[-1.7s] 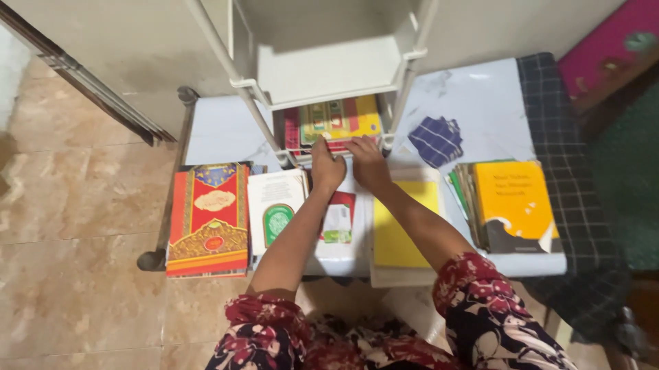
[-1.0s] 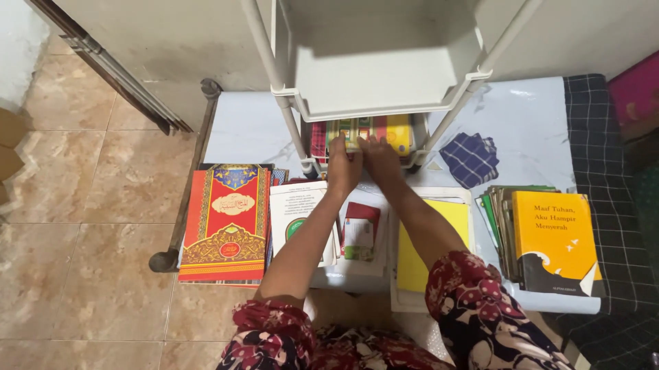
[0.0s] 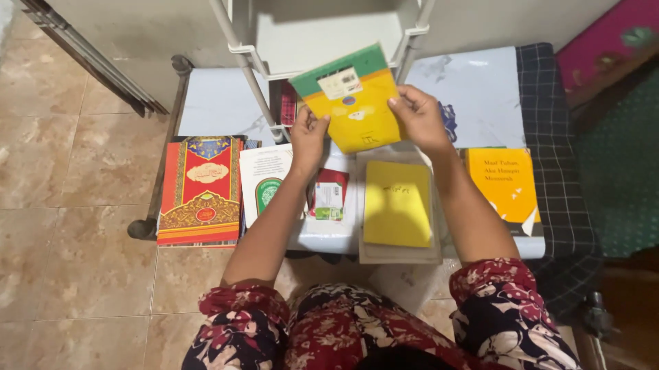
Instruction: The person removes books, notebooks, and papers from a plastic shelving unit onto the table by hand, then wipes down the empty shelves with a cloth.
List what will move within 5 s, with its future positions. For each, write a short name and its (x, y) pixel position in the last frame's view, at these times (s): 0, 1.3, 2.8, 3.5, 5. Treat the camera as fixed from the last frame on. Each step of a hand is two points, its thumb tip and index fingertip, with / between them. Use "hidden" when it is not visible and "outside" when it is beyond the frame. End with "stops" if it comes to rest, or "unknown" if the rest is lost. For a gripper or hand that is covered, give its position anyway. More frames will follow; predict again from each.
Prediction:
yellow and green book: (350, 101) (399, 201) (396, 194) (396, 194) hidden
brown spiral notebook: (330, 98) (330, 98) (336, 102) (310, 97) (396, 206)
left hand: (327, 116)/(324, 105) (389, 196)/(363, 179) (323, 108)/(299, 101) (274, 104)/(292, 109) (373, 202)/(355, 186)
right hand: (392, 100)/(384, 95) (414, 197)/(424, 182) (333, 123)/(331, 115) (337, 97)/(332, 90) (416, 198)/(430, 179)

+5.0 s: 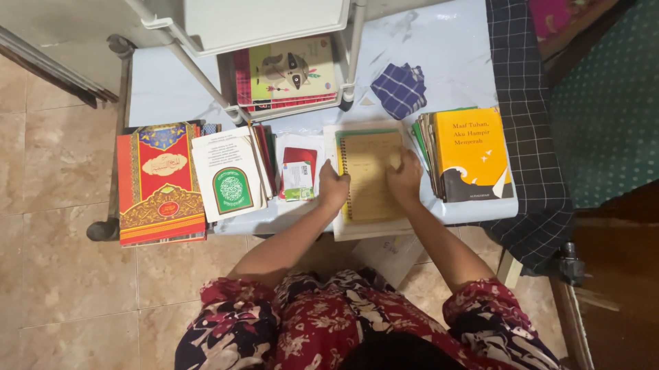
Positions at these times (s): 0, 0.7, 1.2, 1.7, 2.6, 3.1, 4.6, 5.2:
cream raccoon-cover notebook: (292, 68) (292, 68) (298, 65) (288, 65) (295, 83) (319, 89) (370, 170) (370, 170)
left hand: (347, 175)/(327, 159) (310, 113)/(291, 88) (281, 84)/(264, 76) (273, 74)/(268, 65) (264, 93)/(225, 76) (284, 80)/(276, 61) (306, 107)/(281, 97) (286, 88)/(262, 78)
right hand: (390, 167)/(403, 146) (324, 109)/(318, 92) (309, 92)/(302, 78) (304, 94)/(300, 68) (350, 80)/(339, 69) (370, 106)/(360, 89) (326, 115)/(321, 93) (303, 97)/(296, 81)

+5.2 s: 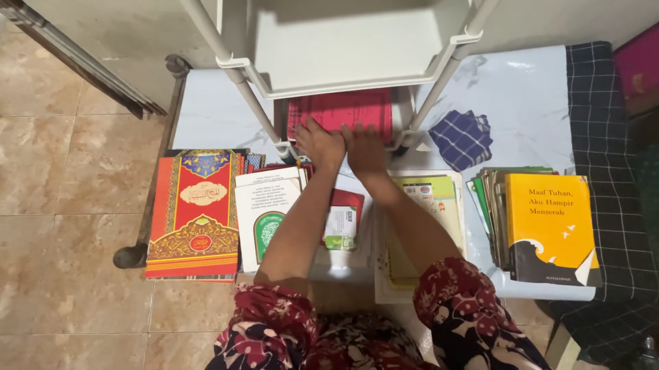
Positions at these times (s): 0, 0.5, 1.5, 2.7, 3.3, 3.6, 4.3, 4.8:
plain pink-red notebook: (345, 111) (343, 117) (464, 187) (409, 233) stops
red plaid BMB notebook: hidden (337, 117) (337, 117) (337, 117) (336, 113) (340, 107) (351, 165) (400, 196)
left hand: (333, 132)/(307, 118) (296, 121)/(303, 112) (403, 170)/(412, 162) (378, 180)/(347, 161) (333, 144)/(310, 134) (327, 144)/(315, 138) (282, 162)/(322, 151) (371, 207)/(375, 191)
right hand: (350, 143)/(345, 125) (372, 128)/(367, 121) (512, 181)/(500, 183) (394, 190)/(403, 167) (342, 141)/(341, 123) (352, 122)/(344, 113) (408, 177)/(394, 171) (450, 194)/(455, 174)

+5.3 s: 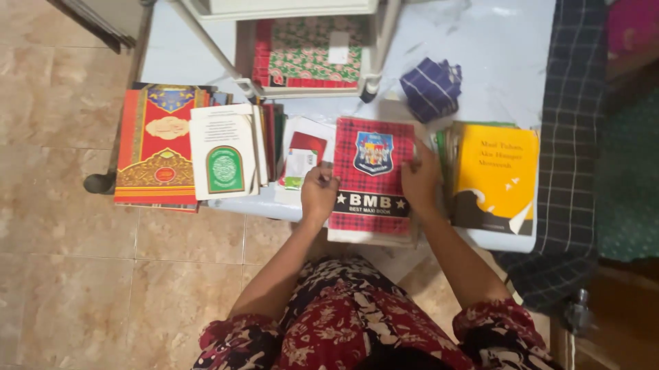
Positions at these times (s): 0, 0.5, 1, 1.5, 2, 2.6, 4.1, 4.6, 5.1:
red plaid BMB notebook: (373, 177) (352, 201) stops
green floral notebook: (315, 49) (315, 49) (316, 48) (315, 48) (300, 47) (370, 140) (382, 178) stops
left hand: (337, 179)/(332, 173) (308, 60)/(284, 52) (294, 51)/(264, 47) (277, 46)/(273, 46) (259, 58)/(269, 54) (331, 155)/(341, 133) (290, 67)/(269, 73) (299, 61)/(302, 67) (293, 59)/(295, 61)
right hand: (406, 164)/(415, 140) (313, 77)/(313, 54) (322, 77)/(322, 55) (316, 80)/(324, 41) (321, 71)/(311, 48) (416, 167)/(407, 136) (327, 97)/(326, 69) (320, 86)/(329, 61) (345, 78)/(351, 43)

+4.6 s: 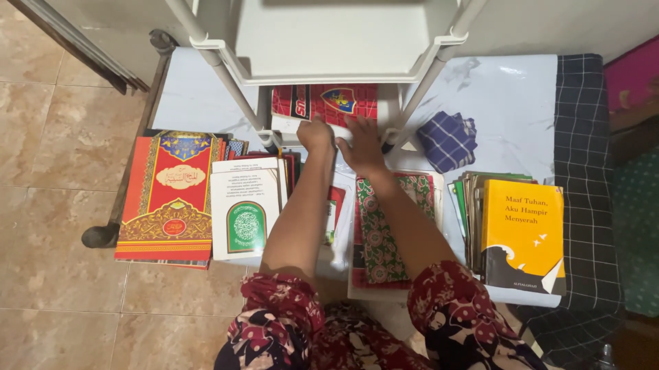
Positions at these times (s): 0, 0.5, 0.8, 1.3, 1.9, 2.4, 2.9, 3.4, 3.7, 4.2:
red Campus notebook: (324, 105) (322, 104) (319, 104) (318, 106) (329, 111) (343, 153) (374, 205) (401, 238) (403, 253) (394, 270)
left hand: (318, 115)/(320, 121) (313, 115)/(315, 116) (308, 113)/(312, 113) (317, 129)/(314, 125) (314, 129)/(307, 121) (320, 169)/(307, 141) (324, 211)/(321, 185) (354, 237)/(347, 212) (369, 246)/(356, 225) (376, 275)/(360, 244)
right hand: (338, 141)/(349, 118) (364, 136)/(371, 104) (370, 127)/(379, 107) (358, 129)/(369, 116) (352, 138)/(371, 111) (389, 160)/(382, 149) (462, 222)/(420, 202) (438, 253)/(441, 241) (434, 264)/(452, 243) (413, 274)/(440, 256)

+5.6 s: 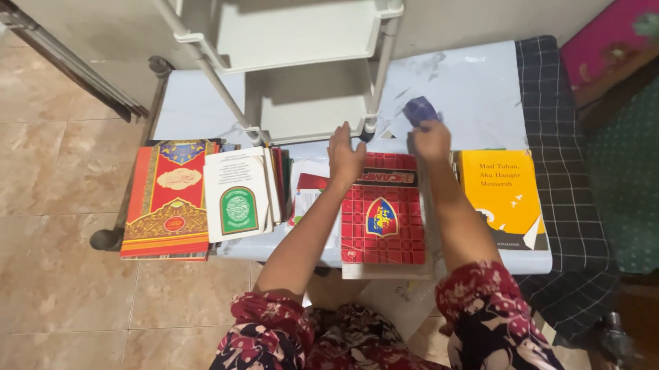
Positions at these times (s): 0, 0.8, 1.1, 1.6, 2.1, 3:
blue checked cloth: (420, 111) (330, 111) (335, 110) (337, 108) (335, 101) (313, 106)
left hand: (362, 143)/(344, 122) (273, 134)/(262, 119) (274, 131)/(255, 116) (277, 127)/(253, 112) (277, 126)/(253, 109) (267, 129)/(244, 116)
right hand: (415, 129)/(416, 130) (331, 126)/(325, 110) (321, 130)/(324, 104) (329, 132)/(335, 106) (332, 122)/(328, 103) (307, 134)/(299, 111)

